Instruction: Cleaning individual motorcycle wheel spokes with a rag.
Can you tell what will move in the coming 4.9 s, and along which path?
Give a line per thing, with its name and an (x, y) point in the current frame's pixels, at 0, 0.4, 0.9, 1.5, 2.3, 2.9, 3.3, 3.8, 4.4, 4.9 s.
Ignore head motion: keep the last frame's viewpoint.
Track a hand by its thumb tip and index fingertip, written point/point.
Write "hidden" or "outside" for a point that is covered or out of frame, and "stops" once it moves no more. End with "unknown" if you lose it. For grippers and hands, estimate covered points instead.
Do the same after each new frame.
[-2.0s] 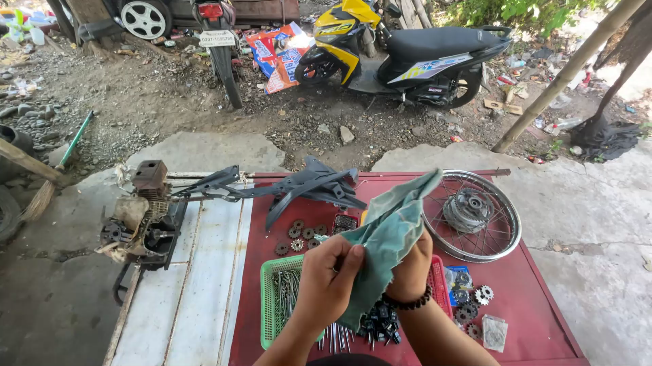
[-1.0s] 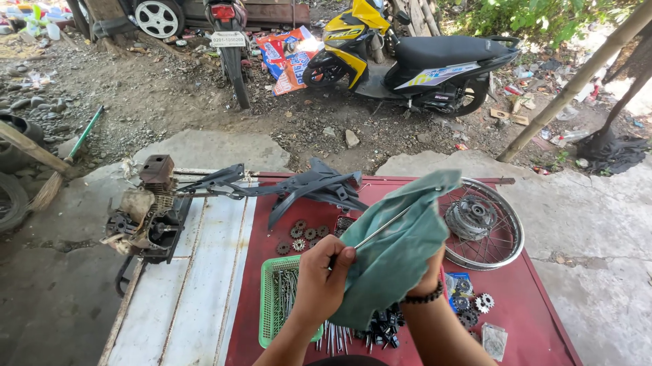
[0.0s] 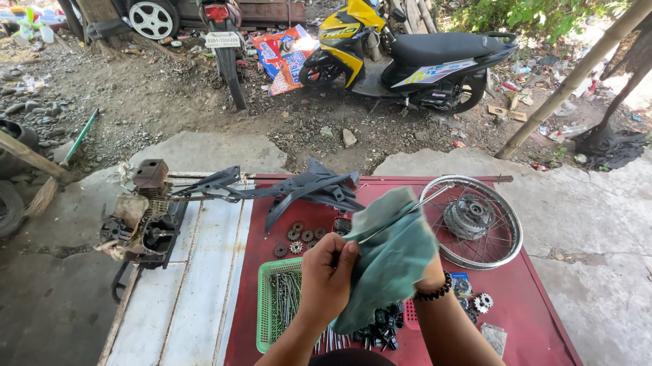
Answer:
teal rag: (389, 256) (405, 235) (373, 267) (383, 252) (361, 258) (387, 241) (393, 245) (387, 245) (380, 250) (382, 256)
metal wheel spoke: (403, 211) (391, 225) (389, 212) (386, 220) (388, 207) (390, 212) (394, 209) (382, 225) (396, 220) (399, 220)
left hand: (356, 244)/(350, 261) (362, 249)/(351, 264) (359, 255)/(356, 258) (356, 255)/(349, 251) (346, 254)/(346, 246) (340, 247)/(348, 265) (346, 250)/(353, 269) (353, 265)/(348, 271) (347, 255)/(350, 278) (355, 258)/(353, 265)
right hand: (390, 240)/(386, 229) (407, 228)/(402, 218) (388, 236)/(383, 228) (385, 234)/(379, 228) (371, 238)/(364, 235) (386, 222)/(380, 222) (395, 219)/(390, 218) (390, 232)/(386, 230) (389, 239)/(383, 232) (401, 232)/(396, 227)

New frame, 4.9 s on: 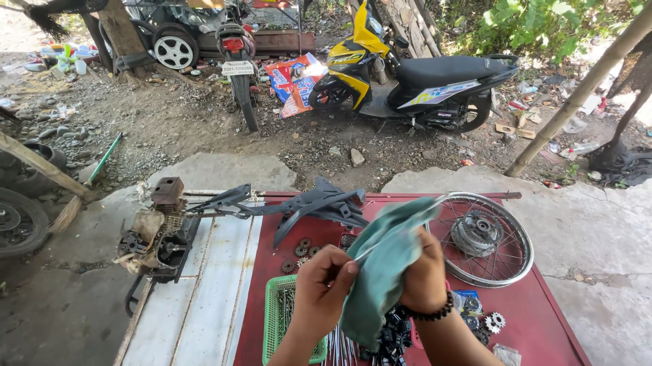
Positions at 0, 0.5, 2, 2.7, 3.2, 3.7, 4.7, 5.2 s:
teal rag: (383, 266) (370, 270) (358, 268) (354, 252) (355, 230) (354, 244) (349, 278) (343, 281)
metal wheel spoke: (397, 231) (395, 231) (381, 211) (318, 211) hidden hidden (345, 250) (305, 282)
left hand: (355, 267)/(353, 273) (355, 264)/(354, 271) (348, 268)/(352, 259) (319, 242)/(331, 234) (348, 245)/(350, 241) (346, 257)/(345, 254) (340, 271)/(344, 264) (310, 296)/(311, 296)
right hand: (400, 243)/(396, 238) (380, 260)/(375, 256) (360, 256)/(347, 248) (367, 232)/(358, 226) (363, 232)/(356, 223) (364, 240)/(358, 235) (362, 267)/(362, 260) (363, 269)/(364, 262)

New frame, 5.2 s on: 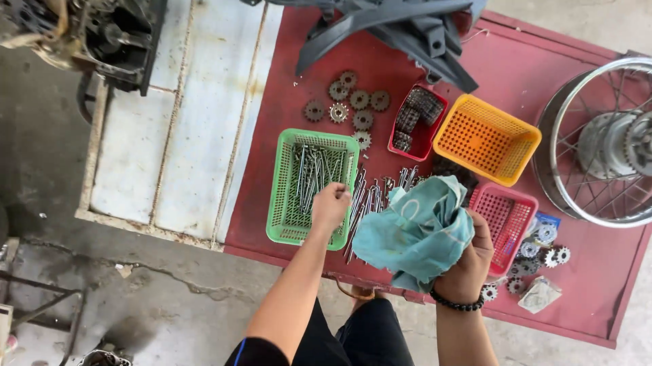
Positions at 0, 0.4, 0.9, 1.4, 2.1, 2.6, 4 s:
teal rag: (416, 232) (411, 224) (424, 221) (431, 216) (451, 204) (539, 277) outside
metal wheel spoke: hidden hidden hidden hidden (400, 159) hidden outside
left hand: (346, 195)/(346, 192) (325, 184)/(323, 180) (372, 184)/(369, 183) (384, 173)/(376, 173) (394, 166)/(394, 162) (547, 345)/(565, 349) outside
right hand: (458, 230)/(461, 215) (448, 223)/(452, 210) (459, 219)/(465, 206) (463, 219)/(465, 207) (494, 207)/(490, 193) (603, 286)/(582, 274) outside

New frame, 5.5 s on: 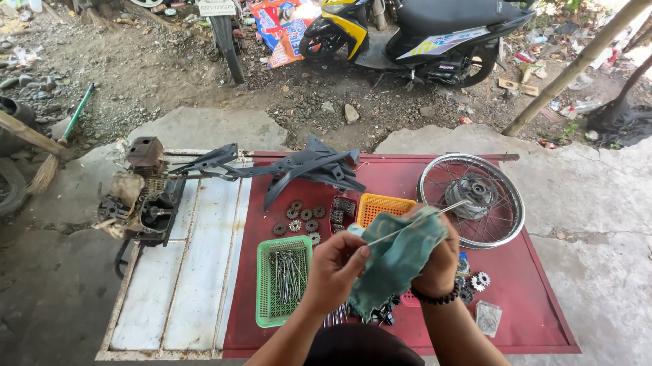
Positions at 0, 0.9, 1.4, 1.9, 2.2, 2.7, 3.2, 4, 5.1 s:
teal rag: (395, 254) (373, 270) (381, 264) (392, 250) (385, 259) (391, 254) (369, 264) (367, 274) (349, 264)
metal wheel spoke: (416, 222) (406, 220) (388, 223) (386, 227) (396, 220) (390, 231) (383, 228) (405, 229) (382, 217)
left hand: (368, 252)/(368, 253) (355, 250)/(357, 262) (336, 246)/(343, 264) (337, 245)/(342, 265) (344, 249)/(345, 262) (340, 245)/(349, 262) (356, 251)/(359, 269) (351, 252)/(357, 266) (333, 243)/(339, 255)
right hand: (405, 236)/(394, 231) (376, 249)/(365, 244) (407, 228)/(397, 215) (428, 212)/(422, 200) (377, 242)/(368, 237) (380, 246)/(374, 240) (381, 252)/(372, 245) (374, 252)/(363, 237) (353, 245)/(343, 235)

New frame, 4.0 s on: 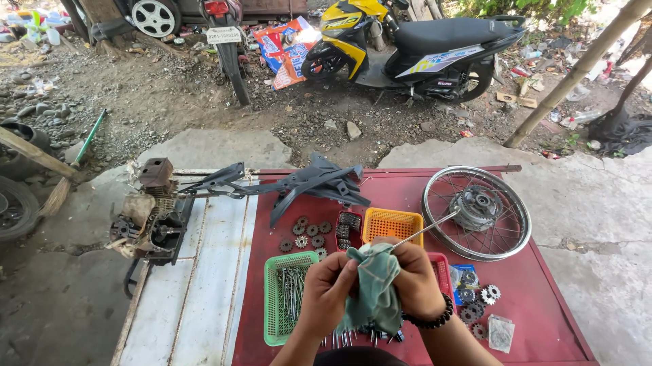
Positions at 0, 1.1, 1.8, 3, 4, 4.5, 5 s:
teal rag: (373, 286) (355, 276) (387, 257) (347, 267) (394, 258) (386, 257) (396, 250)
metal wheel spoke: (407, 239) (385, 228) (398, 224) (372, 219) (397, 229) (408, 221) (405, 228)
left hand: (356, 264)/(362, 277) (338, 256)/(345, 267) (353, 250)/(361, 265) (333, 246)/(336, 264) (357, 250)/(360, 266) (357, 248)/(361, 266) (358, 258)/(361, 264)
right hand: (379, 263)/(368, 249) (358, 257)/(348, 248) (398, 236)/(392, 231) (347, 249)/(339, 249) (418, 229)/(411, 222) (404, 232)/(396, 223) (416, 226)/(408, 220)

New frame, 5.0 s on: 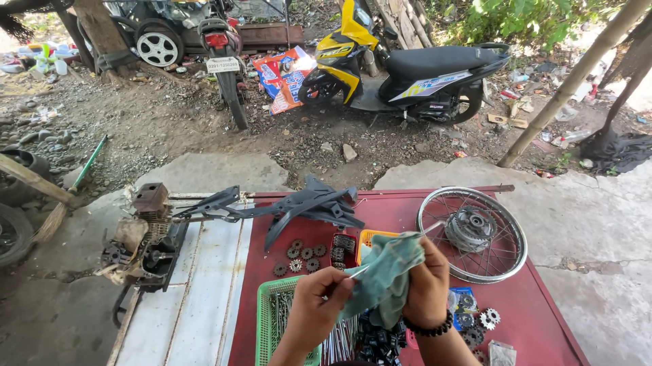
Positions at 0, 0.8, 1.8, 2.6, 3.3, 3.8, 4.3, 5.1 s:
teal rag: (387, 277) (390, 280) (380, 282) (376, 286) (374, 274) (356, 290) (378, 281) (374, 282)
metal wheel spoke: (395, 254) (406, 255) (387, 250) (386, 247) (373, 247) (379, 244) (378, 249) (384, 250)
left hand: (349, 285)/(352, 292) (352, 280)/(355, 290) (331, 272)/(338, 280) (338, 276)/(338, 266) (321, 268)/(330, 281) (335, 269)/(339, 287) (330, 267)/(337, 280) (333, 271)/(336, 282)
right hand: (407, 252)/(398, 246) (416, 259)/(410, 246) (414, 249)/(407, 235) (412, 247)/(405, 242) (409, 241)/(403, 233) (364, 267)/(356, 260) (418, 243)/(414, 240) (404, 249)/(398, 243)

